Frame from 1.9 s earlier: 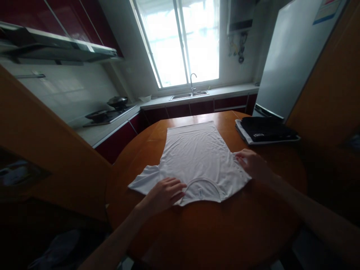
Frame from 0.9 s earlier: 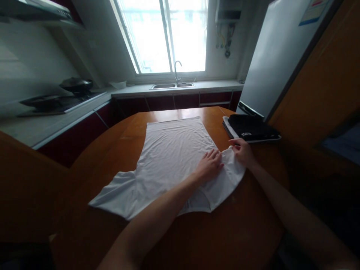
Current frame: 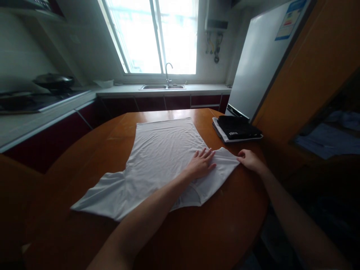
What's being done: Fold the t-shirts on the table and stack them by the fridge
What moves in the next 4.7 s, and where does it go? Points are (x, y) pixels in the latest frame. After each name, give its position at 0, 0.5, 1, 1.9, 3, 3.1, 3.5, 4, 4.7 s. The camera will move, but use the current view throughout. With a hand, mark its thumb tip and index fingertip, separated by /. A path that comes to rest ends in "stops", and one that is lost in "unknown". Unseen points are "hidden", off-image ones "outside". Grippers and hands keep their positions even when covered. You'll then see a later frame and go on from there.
white t-shirt: (166, 158) (166, 158) (165, 159) (165, 158) (167, 158) (168, 159) (174, 158) (174, 158) (175, 162)
right hand: (238, 155)/(238, 155) (217, 156)/(216, 149) (216, 149)/(219, 150) (220, 152)/(217, 147) (220, 167)/(221, 155) (223, 165)/(225, 154) (216, 181)/(208, 164) (218, 194)/(207, 188) (218, 179)/(210, 178)

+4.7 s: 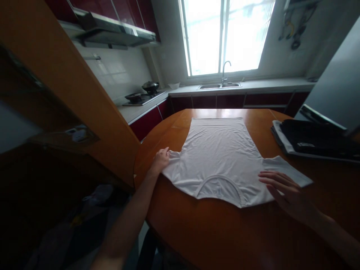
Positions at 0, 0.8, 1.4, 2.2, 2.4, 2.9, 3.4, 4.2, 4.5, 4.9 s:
left hand: (169, 153)/(169, 149) (166, 156)/(164, 153) (164, 155)/(161, 160) (176, 150)/(175, 144) (181, 143)/(181, 140) (180, 149)/(181, 148) (183, 171)/(184, 166) (185, 159)/(187, 151) (183, 146)/(183, 149) (185, 151)/(183, 151)
right hand: (267, 187)/(257, 182) (180, 161)/(180, 150) (180, 161)/(179, 151) (188, 146)/(184, 148) (189, 145)/(186, 146) (191, 149)/(187, 144) (192, 150)/(188, 145) (194, 149)/(191, 147) (193, 150)/(190, 151) (198, 146)/(194, 145)

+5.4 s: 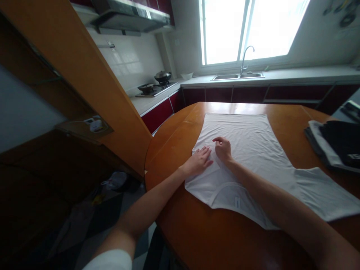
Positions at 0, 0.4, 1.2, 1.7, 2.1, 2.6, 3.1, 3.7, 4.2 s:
left hand: (211, 160)/(213, 151) (212, 159)/(212, 149) (208, 153)/(210, 146) (208, 154)/(211, 148) (208, 154)/(211, 148) (210, 158)/(212, 151) (209, 158)/(213, 151) (203, 151)/(205, 143) (189, 138)/(191, 131)
right hand: (217, 143)/(211, 142) (218, 139)/(212, 138) (195, 189)/(192, 190) (190, 195)/(189, 195) (190, 193)/(189, 196) (188, 199)/(188, 198) (197, 183)/(197, 183) (197, 184)/(206, 164) (190, 187)/(193, 169)

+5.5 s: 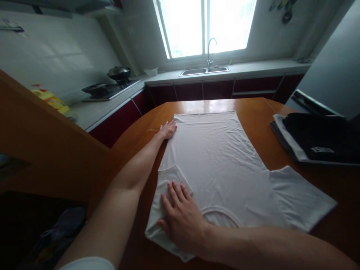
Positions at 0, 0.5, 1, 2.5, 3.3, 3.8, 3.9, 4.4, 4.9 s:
white t-shirt: (211, 164) (211, 164) (211, 164) (206, 159) stops
left hand: (176, 126)/(176, 122) (180, 119)/(178, 116) (186, 127)/(186, 121) (190, 177)/(186, 161) (187, 171)/(186, 160) (185, 170)/(186, 159) (182, 166)/(183, 156) (173, 160)/(176, 153) (174, 160)/(177, 154)
right hand: (157, 225)/(161, 195) (157, 224)/(161, 195) (157, 223)/(162, 193) (307, 176)/(312, 175) (302, 174)/(303, 180) (267, 153)/(264, 153) (268, 152)/(264, 153) (262, 166)/(262, 169) (259, 161)/(259, 164)

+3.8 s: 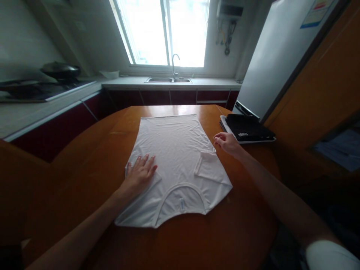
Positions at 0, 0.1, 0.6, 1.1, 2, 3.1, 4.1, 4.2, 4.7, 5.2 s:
left hand: (154, 165)/(154, 157) (150, 161)/(151, 153) (140, 155)/(144, 150) (141, 155)/(145, 151) (194, 168)/(195, 165) (197, 168)/(196, 170) (196, 172)/(201, 171) (196, 172)/(200, 172) (195, 166)/(199, 164) (202, 152)/(202, 153)
right hand: (213, 140)/(212, 141) (214, 140)/(213, 141) (213, 151)/(214, 154) (212, 148)/(212, 151) (204, 151)/(202, 151) (199, 146)/(200, 149) (211, 138)/(205, 139) (213, 139)/(206, 138) (207, 162)/(210, 149) (206, 165)/(210, 153)

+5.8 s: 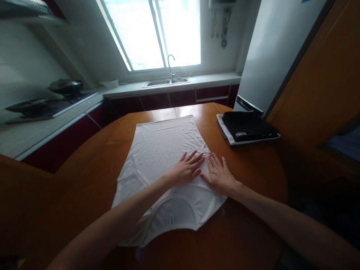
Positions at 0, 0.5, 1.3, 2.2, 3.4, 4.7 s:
left hand: (201, 171)/(207, 159) (174, 166)/(178, 155) (149, 181)/(146, 167) (151, 192)/(147, 197) (158, 189)/(159, 174) (152, 186)/(154, 172)
right hand: (200, 172)/(206, 157) (203, 165)/(208, 149) (201, 153)/(199, 146) (204, 151)/(201, 149) (210, 153)/(212, 156) (210, 150)/(210, 152)

